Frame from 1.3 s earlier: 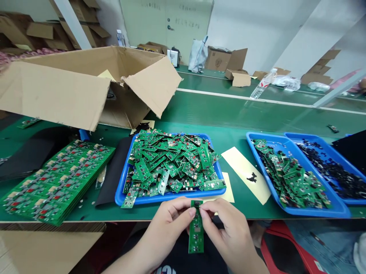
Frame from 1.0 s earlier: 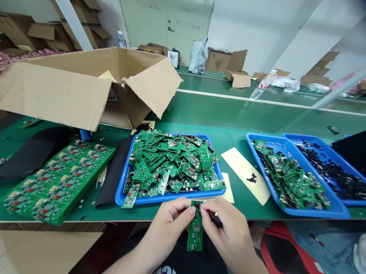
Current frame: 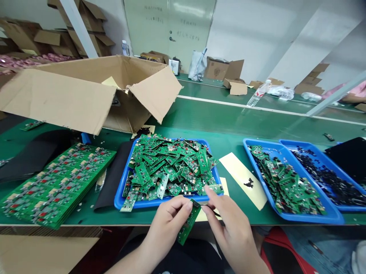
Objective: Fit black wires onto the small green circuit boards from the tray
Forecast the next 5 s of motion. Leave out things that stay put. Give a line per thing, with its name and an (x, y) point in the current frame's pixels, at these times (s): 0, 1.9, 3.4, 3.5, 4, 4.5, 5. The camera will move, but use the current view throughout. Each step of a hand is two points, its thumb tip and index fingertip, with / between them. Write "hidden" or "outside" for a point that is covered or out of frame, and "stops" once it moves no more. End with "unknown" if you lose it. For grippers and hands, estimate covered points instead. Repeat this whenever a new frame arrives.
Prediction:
small green circuit board: (188, 222) (188, 211) (186, 205) (188, 202) (190, 209) (185, 215) (184, 211)
left hand: (194, 202)/(187, 223) (180, 213)/(188, 203) (181, 217)/(184, 206) (182, 217)/(185, 204) (187, 221)/(190, 203) (178, 210)/(191, 201) (186, 207)/(184, 233)

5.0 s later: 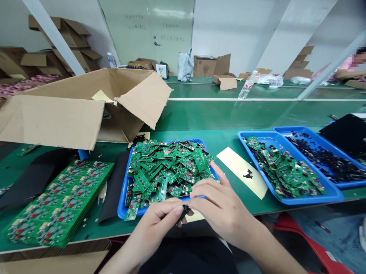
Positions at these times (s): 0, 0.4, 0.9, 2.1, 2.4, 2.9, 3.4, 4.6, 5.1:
small green circuit board: (183, 212) (184, 202) (189, 208) (188, 210) (189, 209) (182, 213) (184, 210) hidden hidden
thin black strip: hidden hidden hidden hidden hidden (215, 191) (200, 211) (301, 159) (296, 151)
left hand: (184, 208)/(186, 233) (184, 211)/(193, 195) (173, 211)/(189, 205) (184, 213)/(191, 198) (185, 207)/(193, 199) (174, 201)/(175, 189) (177, 197)/(180, 196) unknown
right hand: (197, 200)/(191, 211) (228, 209)/(220, 195) (190, 212)/(182, 199) (195, 207)/(189, 212) (194, 205)/(188, 213) (213, 195)/(212, 187) (194, 220)/(195, 203) (291, 152)/(294, 151) (284, 155)/(289, 146)

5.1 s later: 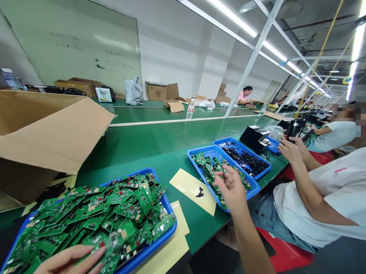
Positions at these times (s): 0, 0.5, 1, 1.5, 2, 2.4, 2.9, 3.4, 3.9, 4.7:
thin black strip: (224, 170) (148, 239) (152, 262) outside outside (143, 272) (138, 263) (143, 269) outside outside
right hand: (217, 177)/(220, 167) (145, 272)/(151, 230) outside/(152, 250) outside outside outside (147, 269)/(137, 266) (142, 273)/(143, 264) outside/(142, 273) outside

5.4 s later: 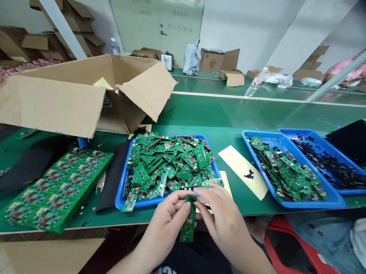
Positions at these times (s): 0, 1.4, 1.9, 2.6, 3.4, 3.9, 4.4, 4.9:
small green circuit board: (189, 218) (184, 222) (190, 217) (189, 212) (190, 210) (186, 206) (183, 225) (191, 213)
left hand: (197, 202)/(198, 194) (194, 205)/(190, 214) (197, 226)/(205, 204) (184, 213)/(186, 204) (189, 219)/(196, 201) (182, 202)/(195, 201) (191, 211)/(186, 244) (189, 222)/(201, 202)
right hand: (201, 201)/(192, 193) (206, 203)/(194, 198) (239, 171)/(212, 176) (197, 217)/(196, 219) (200, 212)/(193, 208) (204, 201)/(193, 201) (203, 207)/(198, 219) (285, 183)/(246, 170)

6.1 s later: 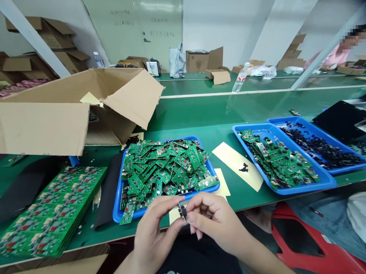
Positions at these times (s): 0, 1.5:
left hand: (181, 220)/(178, 201) (177, 202)/(180, 200)
right hand: (185, 218)/(184, 216) (193, 222)/(202, 194)

